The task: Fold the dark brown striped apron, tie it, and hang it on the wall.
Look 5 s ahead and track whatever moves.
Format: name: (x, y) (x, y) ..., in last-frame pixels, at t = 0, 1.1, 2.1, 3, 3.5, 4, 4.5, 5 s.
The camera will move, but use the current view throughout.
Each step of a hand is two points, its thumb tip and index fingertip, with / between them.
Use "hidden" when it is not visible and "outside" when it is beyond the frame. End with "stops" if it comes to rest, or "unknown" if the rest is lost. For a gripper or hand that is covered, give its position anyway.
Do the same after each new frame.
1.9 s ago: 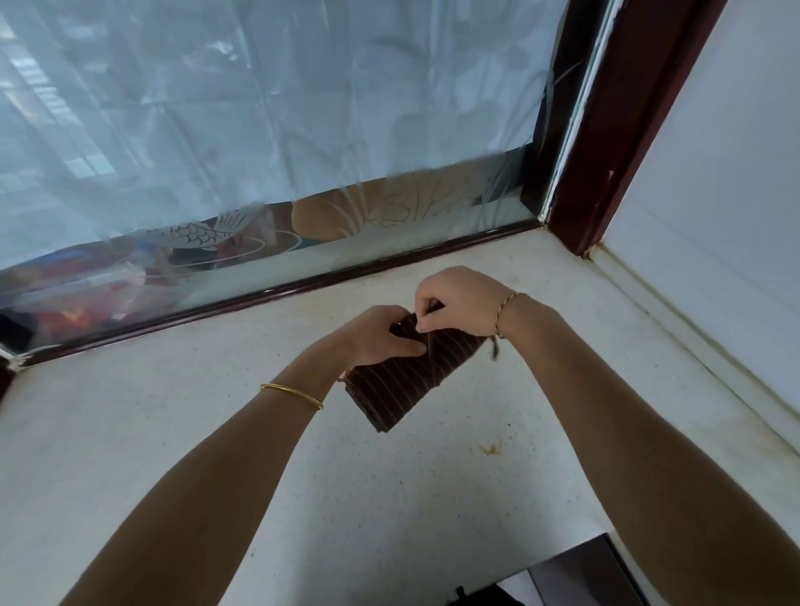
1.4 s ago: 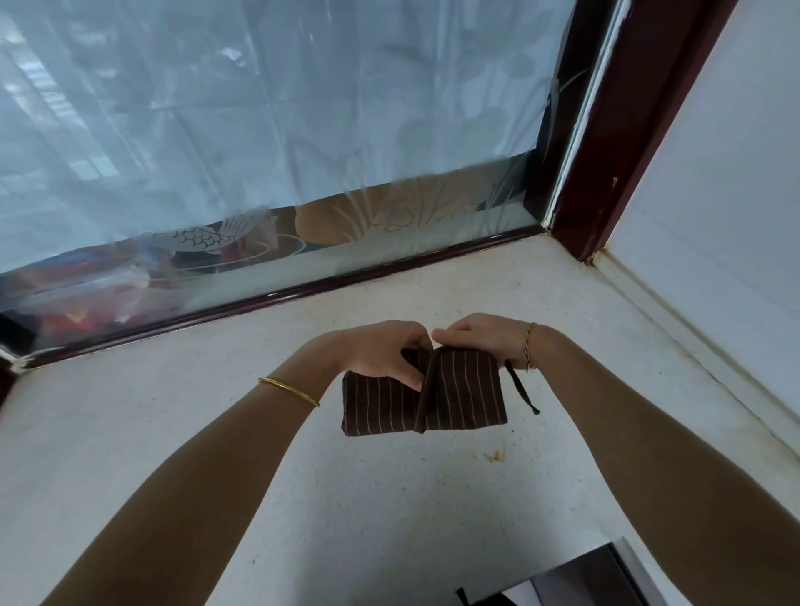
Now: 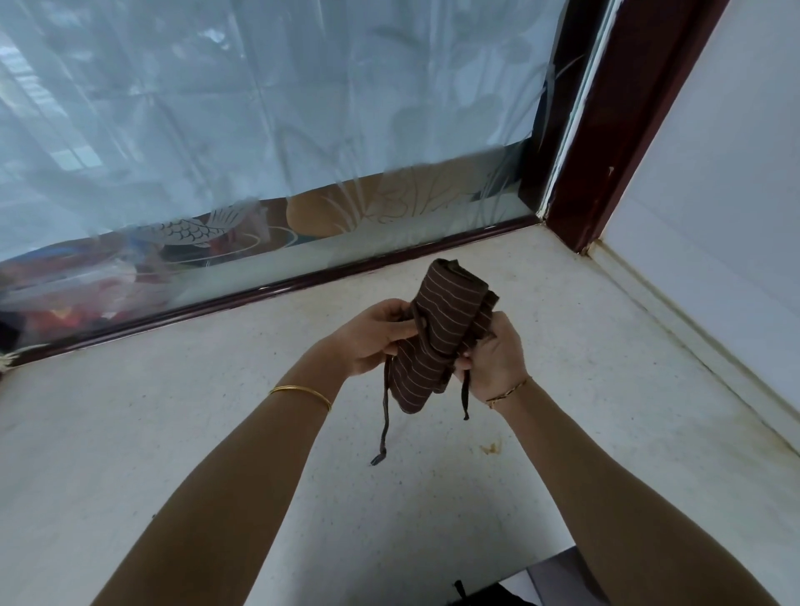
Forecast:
dark brown striped apron: (440, 331) (456, 437) (424, 467) (422, 460) (423, 461) (426, 459) (406, 463) (404, 449)
left hand: (424, 328)/(426, 323) (446, 385)/(440, 395) (409, 411)/(417, 428) (424, 427)/(421, 435) (409, 428)/(423, 426) (422, 433)/(419, 424) (401, 427)/(414, 424) (407, 418)/(401, 416)
right hand: (465, 309)/(465, 330) (434, 426)/(439, 410) (410, 449)/(405, 444) (411, 414)/(426, 422) (437, 421)/(436, 422) (428, 446)/(434, 452) (424, 417)/(412, 414) (414, 408)/(424, 414)

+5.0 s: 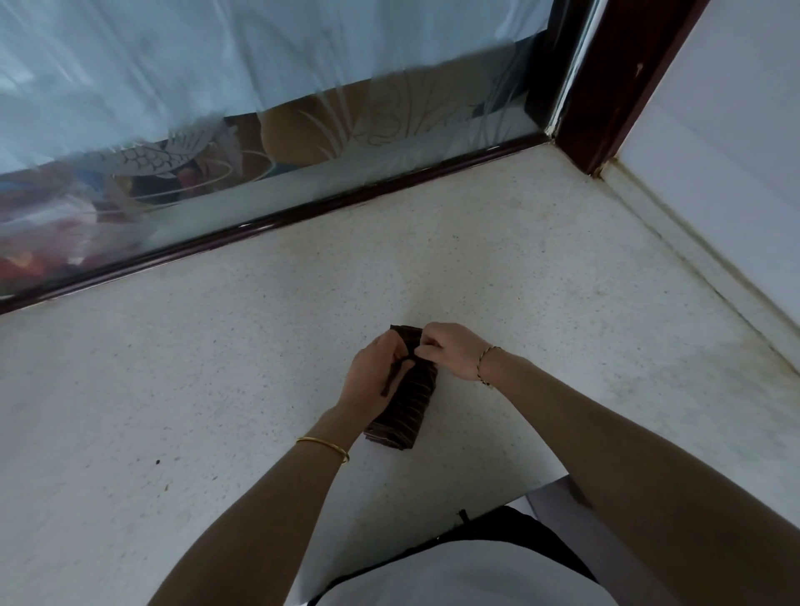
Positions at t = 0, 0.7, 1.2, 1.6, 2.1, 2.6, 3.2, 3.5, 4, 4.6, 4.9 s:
dark brown striped apron: (408, 389) (395, 401) (393, 400) (392, 397) (392, 396) (400, 396) (390, 402) (387, 403) (386, 402) (384, 398) (414, 366)
left hand: (409, 357)/(402, 356) (371, 390)/(360, 395) (406, 363)/(404, 362) (405, 362)/(406, 366) (404, 363)/(397, 364) (398, 375)/(406, 374) (398, 371)/(399, 362) (397, 376)/(398, 368) (378, 379)/(382, 370) (374, 367)/(374, 373) (400, 336)/(403, 340)
right hand: (416, 347)/(427, 353) (446, 357)/(461, 376) (422, 346)/(437, 369) (427, 341)/(418, 347) (417, 365)/(423, 374) (422, 355)/(410, 357) (411, 373)/(406, 370) (404, 380)/(404, 380) (414, 382)/(411, 383) (432, 397)/(431, 385) (434, 365)/(437, 356)

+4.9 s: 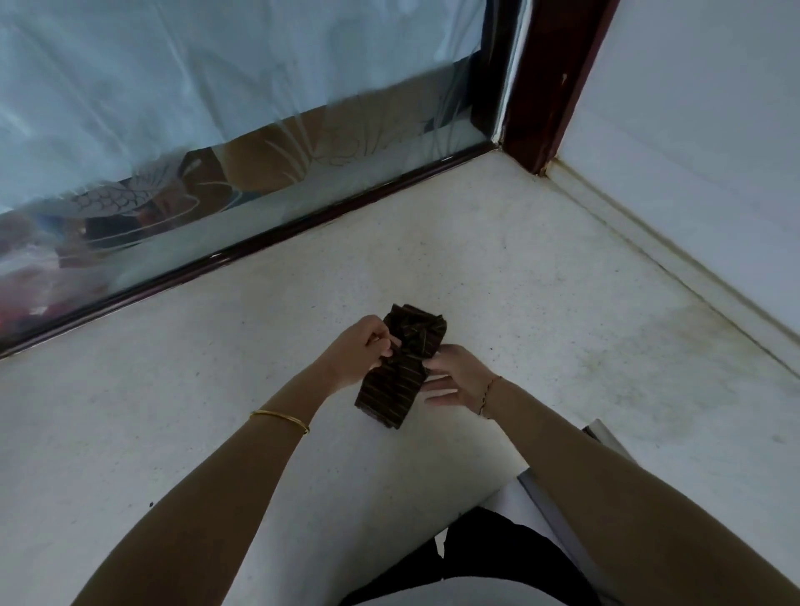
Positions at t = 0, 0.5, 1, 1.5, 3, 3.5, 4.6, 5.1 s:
dark brown striped apron: (401, 366) (594, 218) outside hidden hidden hidden hidden hidden
left hand: (384, 339)/(388, 343) (578, 163)/(584, 164) unknown
right hand: (420, 363)/(421, 355) (591, 247)/(592, 239) unknown

